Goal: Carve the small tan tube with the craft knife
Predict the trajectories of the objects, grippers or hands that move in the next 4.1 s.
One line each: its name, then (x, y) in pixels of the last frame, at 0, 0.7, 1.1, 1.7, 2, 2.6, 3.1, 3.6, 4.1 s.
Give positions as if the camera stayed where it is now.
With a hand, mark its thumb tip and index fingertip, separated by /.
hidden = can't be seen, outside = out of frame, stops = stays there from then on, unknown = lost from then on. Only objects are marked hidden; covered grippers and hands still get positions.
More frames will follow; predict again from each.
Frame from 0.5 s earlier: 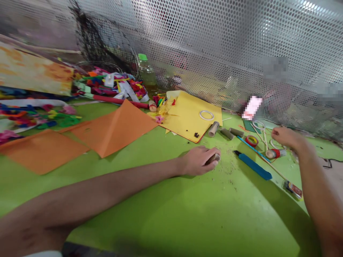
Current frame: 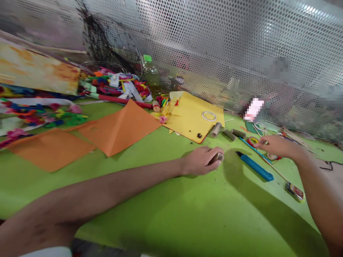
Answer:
small tan tube: (217, 158) (221, 157) (217, 160) (213, 158) (217, 151) (223, 152) (222, 156) stops
blue craft knife: (256, 166) (255, 159) (253, 161) (249, 161) (251, 159) (237, 153) (239, 155) (236, 157) (234, 156)
left hand: (219, 161)/(221, 155) (222, 161)/(224, 155) (219, 162)/(224, 158) (218, 162)/(220, 156) (222, 155)/(222, 147) (226, 162)/(227, 144) (222, 164)/(227, 149) (223, 165)/(227, 150) (222, 162)/(227, 150)
right hand: (255, 145)/(261, 145) (254, 154)/(249, 148) (243, 162)/(247, 162) (241, 160)/(243, 157) (246, 159)/(242, 156) (223, 154)/(237, 159) (223, 157)/(235, 162) (222, 159)/(235, 162) (221, 158)/(231, 162)

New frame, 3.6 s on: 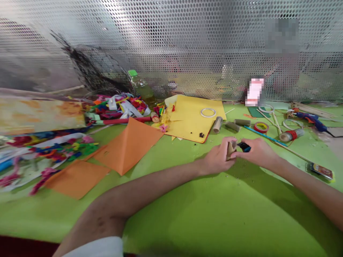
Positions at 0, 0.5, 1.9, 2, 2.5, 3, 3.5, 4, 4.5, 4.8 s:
small tan tube: (231, 149) (231, 148) (228, 154) (229, 156) (230, 159) stops
blue craft knife: (244, 147) (243, 147) (243, 156) (243, 156) (242, 158) (240, 158) (240, 157) (241, 159) stops
left hand: (233, 158)/(235, 141) (231, 155)/(234, 141) (240, 163)/(233, 148) (240, 165)/(235, 150) (238, 166)/(236, 154) (240, 164)/(232, 159) (239, 162)/(231, 158) (237, 162)/(234, 156) (236, 167)/(233, 159) (240, 167)/(232, 160)
right hand: (230, 152)/(245, 153) (230, 152)/(242, 153) (230, 162)/(241, 157) (230, 162)/(241, 157) (230, 165)/(241, 157) (230, 161)/(239, 157) (230, 162)/(239, 158) (230, 162)/(240, 159) (229, 168)/(238, 158) (230, 163)/(240, 159)

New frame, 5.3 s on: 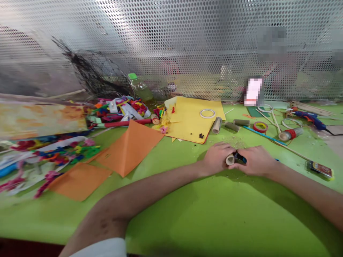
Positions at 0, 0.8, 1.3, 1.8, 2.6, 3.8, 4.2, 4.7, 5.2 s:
right hand: (229, 165)/(239, 159) (229, 163)/(240, 159) (229, 164)/(237, 154) (230, 163)/(241, 158) (229, 162)/(240, 157) (229, 167)/(239, 153) (228, 164)/(239, 154) (228, 165)/(241, 158) (229, 167)/(237, 151)

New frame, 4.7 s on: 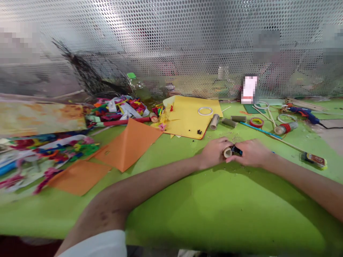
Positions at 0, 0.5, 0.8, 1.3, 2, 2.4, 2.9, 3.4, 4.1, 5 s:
right hand: (226, 159)/(238, 153) (227, 161)/(235, 147) (227, 165)/(234, 150) (226, 163)/(237, 153) stops

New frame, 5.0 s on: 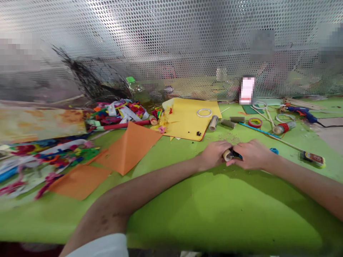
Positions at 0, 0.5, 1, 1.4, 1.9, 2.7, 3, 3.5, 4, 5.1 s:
left hand: (233, 159)/(230, 154) (230, 155)/(232, 151) (231, 156)/(231, 152) (231, 156)/(231, 151) (229, 155)/(228, 152) (230, 158)/(230, 152) (233, 158)/(232, 151) (231, 157)/(232, 148) (231, 160)/(239, 144) (227, 158)/(227, 154)

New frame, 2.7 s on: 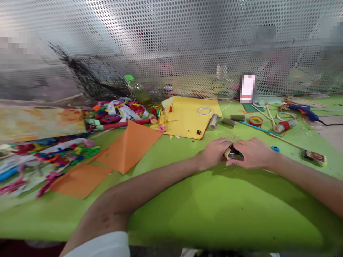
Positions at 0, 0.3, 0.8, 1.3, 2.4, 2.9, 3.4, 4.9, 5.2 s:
left hand: (230, 157)/(230, 151) (233, 157)/(232, 149) (232, 155)/(232, 147) (232, 158)/(239, 143) (227, 156)/(228, 153) stops
right hand: (227, 163)/(235, 151) (227, 161)/(237, 154) (225, 162)/(236, 153) (228, 160)/(237, 152) (227, 163)/(236, 152) (227, 163)/(235, 152) (228, 162)/(236, 154) (229, 161)/(239, 159) (228, 161)/(239, 158)

